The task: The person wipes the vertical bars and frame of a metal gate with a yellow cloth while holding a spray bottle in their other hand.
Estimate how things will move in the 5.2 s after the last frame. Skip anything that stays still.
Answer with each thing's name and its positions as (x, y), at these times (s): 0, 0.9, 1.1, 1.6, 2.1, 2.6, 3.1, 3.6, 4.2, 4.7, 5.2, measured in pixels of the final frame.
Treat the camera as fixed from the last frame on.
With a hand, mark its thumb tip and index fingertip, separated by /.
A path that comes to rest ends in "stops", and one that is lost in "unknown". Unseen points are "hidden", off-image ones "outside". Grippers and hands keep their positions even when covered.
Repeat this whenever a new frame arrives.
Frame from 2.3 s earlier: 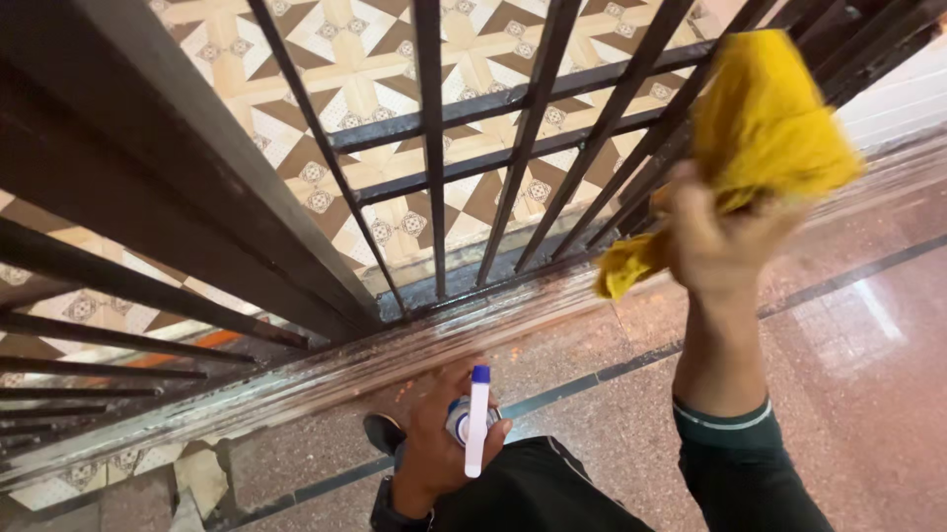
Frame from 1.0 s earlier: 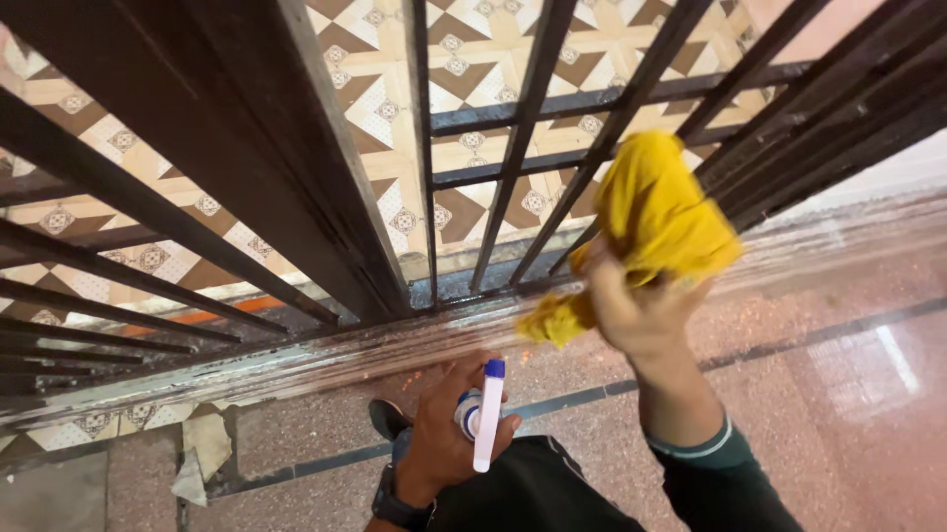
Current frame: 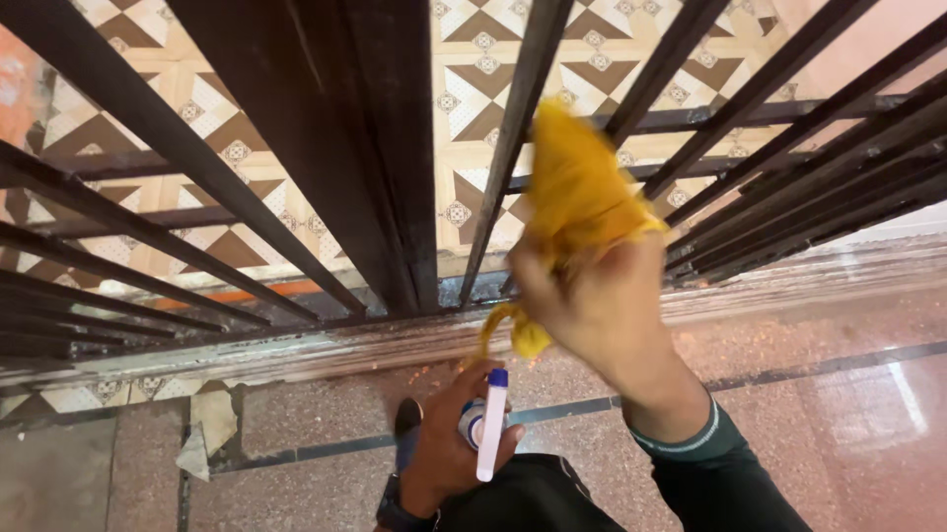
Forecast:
yellow cloth: (577, 199) (670, 204) (658, 181) (703, 209) (718, 217) (757, 226) (779, 179) (824, 182) (762, 194) (826, 188) (809, 197)
spray bottle with blue nozzle: (485, 426) (398, 368) (397, 367) (394, 357) (420, 368) (468, 382) (499, 407) (473, 406) (492, 408) (501, 410) (500, 414)
left hand: (519, 431)/(495, 359) (423, 387)/(437, 318) (422, 387)/(437, 315) (423, 379)/(433, 312) (448, 387)/(452, 321) (497, 397)/(487, 327) (526, 415)/(515, 346) (506, 413)/(491, 346) (524, 416)/(512, 347) (533, 425)/(520, 353) (529, 425)/(518, 358)
right hand: (546, 226)/(550, 209) (637, 222)/(651, 190) (595, 199)/(615, 168) (639, 210)/(667, 197) (670, 222)/(693, 198) (714, 245)/(736, 202) (702, 192)/(720, 217) (771, 170)/(782, 173) (697, 208)/(697, 233) (775, 215)/(793, 178) (765, 216)/(769, 192)

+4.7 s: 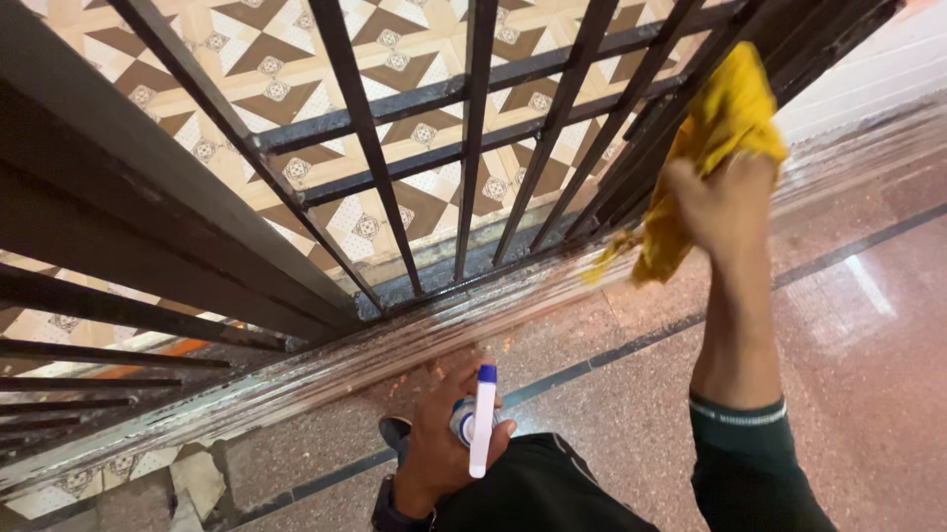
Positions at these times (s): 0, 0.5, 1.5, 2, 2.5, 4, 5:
yellow cloth: (721, 130) (710, 141) (639, 168) (637, 167) (589, 183) (546, 187) (505, 212)
spray bottle with blue nozzle: (476, 421) (477, 425) (469, 418) (469, 413) (462, 420) (437, 431) (355, 434)
left hand: (511, 427)/(482, 360) (508, 428)/(481, 365) (501, 416)/(472, 354) (503, 416)/(470, 353) (497, 417)/(459, 358) (475, 424)/(436, 364) (390, 439)/(364, 369)
right hand: (684, 166)/(690, 127) (676, 169)/(675, 144) (609, 202)/(641, 141) (609, 196)/(632, 142) (555, 204)/(577, 164) (497, 194)/(501, 182) (458, 229)/(486, 195)

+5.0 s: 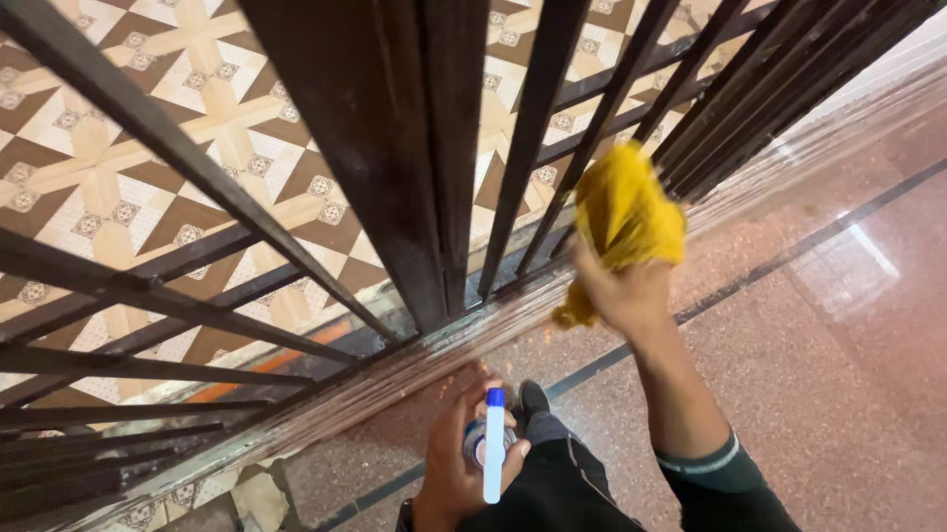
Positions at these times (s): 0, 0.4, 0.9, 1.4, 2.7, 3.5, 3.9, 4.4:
yellow cloth: (624, 214) (611, 192) (583, 188) (601, 207) (555, 219) (622, 179) (621, 180) (656, 149)
spray bottle with blue nozzle: (491, 443) (449, 442) (444, 435) (478, 423) (496, 421) (494, 419) (509, 414) (540, 404)
left hand: (522, 445)/(489, 380) (480, 442)/(452, 381) (475, 434)/(445, 375) (511, 422)/(477, 365) (528, 419)/(494, 361) (524, 417)/(487, 358) (542, 412)/(506, 355) (572, 400)/(534, 345)
right hand: (577, 235)/(602, 200) (562, 208)/(569, 199) (525, 217)/(538, 228) (553, 223)/(556, 216) (513, 234)/(511, 246) (565, 200)/(580, 210) (572, 203)/(582, 205) (601, 181)/(616, 186)

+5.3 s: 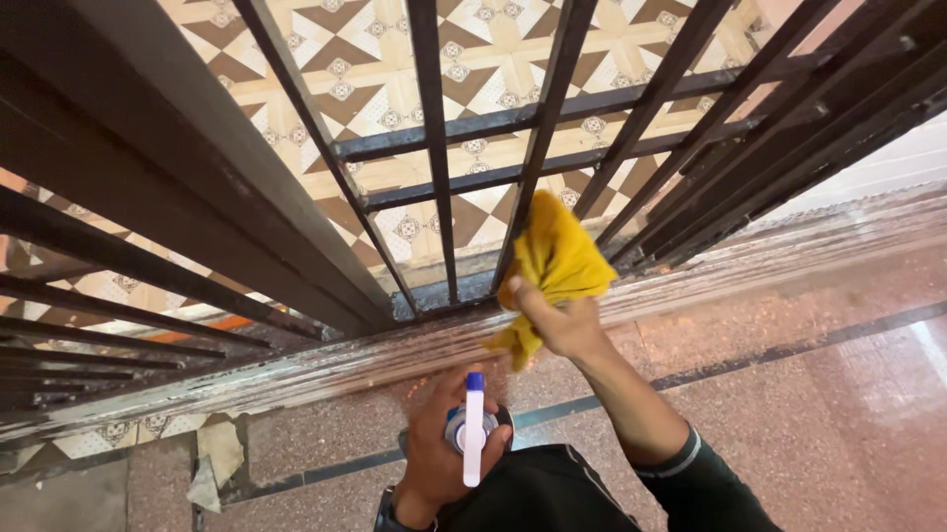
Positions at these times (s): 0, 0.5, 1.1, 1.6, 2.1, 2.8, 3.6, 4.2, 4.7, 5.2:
yellow cloth: (555, 259) (580, 235) (568, 224) (572, 233) (559, 233) (586, 190) (626, 199) (620, 240) (637, 216) (561, 354)
spray bottle with blue nozzle: (471, 430) (472, 432) (479, 436) (468, 439) (474, 440) (391, 453) (386, 463) (459, 447) (463, 442) (447, 436)
left hand: (506, 430)/(473, 366) (505, 432)/(476, 367) (511, 437)/(482, 372) (502, 436)/(468, 375) (508, 439)/(476, 375) (426, 450)/(398, 387) (422, 465)/(400, 396) (495, 445)/(464, 379) (499, 441)/(467, 377) (481, 432)/(451, 372)
right hand: (523, 280)/(535, 229) (537, 259)/(537, 260) (498, 241)/(506, 255) (501, 242)/(504, 251) (508, 245)/(524, 224) (531, 197)/(526, 211) (572, 208)/(564, 209) (577, 237)/(583, 219) (582, 206)/(577, 215) (556, 388)/(544, 365)

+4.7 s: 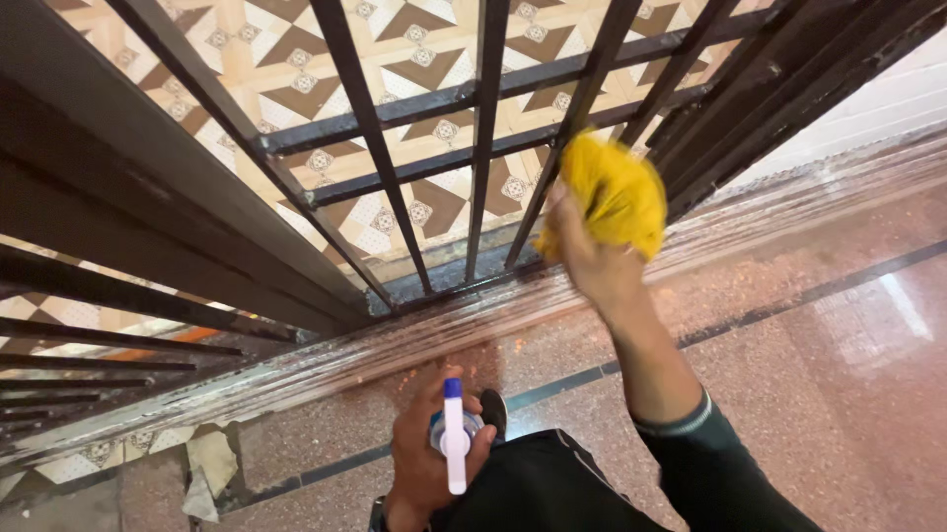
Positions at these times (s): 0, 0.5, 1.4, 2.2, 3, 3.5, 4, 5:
yellow cloth: (610, 199) (549, 342) (489, 264) (487, 293) (513, 216) (464, 242) (478, 194) (467, 188)
spray bottle with blue nozzle: (454, 434) (436, 429) (385, 442) (351, 458) (345, 450) (361, 452) (409, 432) (408, 434)
left hand: (490, 431)/(454, 370) (471, 423)/(437, 366) (420, 438)/(388, 374) (389, 454)/(361, 391) (380, 451)/(362, 380) (396, 451)/(372, 384) (443, 425)/(407, 365) (444, 423)/(407, 364)
right hand: (555, 194)/(552, 203) (546, 376)/(532, 354) (506, 228)/(523, 210) (491, 293)/(489, 271) (497, 208)/(540, 185) (456, 235)/(462, 227) (488, 190)/(485, 169) (480, 181)/(458, 194)

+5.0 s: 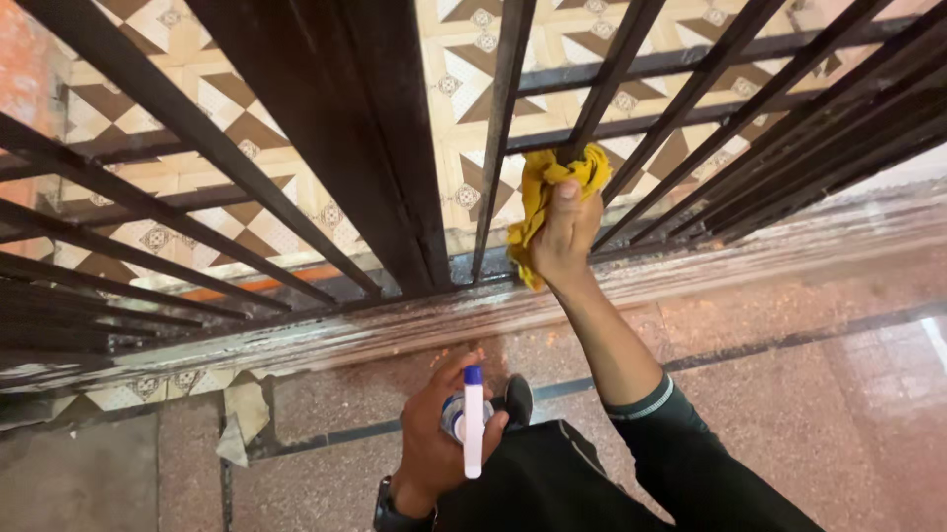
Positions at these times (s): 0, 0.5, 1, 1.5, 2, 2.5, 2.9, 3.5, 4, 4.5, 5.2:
yellow cloth: (547, 185) (557, 178) (540, 225) (540, 223) (550, 215) (535, 214) (561, 255) (562, 247) (695, 247) (588, 259) (663, 259)
spray bottle with blue nozzle: (469, 421) (462, 424) (456, 427) (467, 420) (467, 437) (472, 439) (489, 428) (517, 426) (477, 402) (517, 402) (635, 410)
left hand: (502, 415)/(472, 353) (496, 424)/(469, 359) (489, 428)/(467, 363) (497, 424)/(475, 358) (499, 441)/(477, 373) (505, 438)/(479, 373) (524, 430)/(497, 364) (545, 438)/(532, 372) (500, 418)/(497, 346) (540, 415)/(536, 348) (663, 419)/(646, 350)
right hand: (565, 179)/(535, 190) (571, 181)/(548, 170) (557, 220)/(546, 197) (564, 221)/(550, 199) (571, 206)/(548, 192) (556, 206)/(531, 215) (569, 250)/(571, 236) (560, 248)/(578, 216) (691, 252)/(740, 232) (593, 274)/(609, 244) (661, 255)/(669, 248)

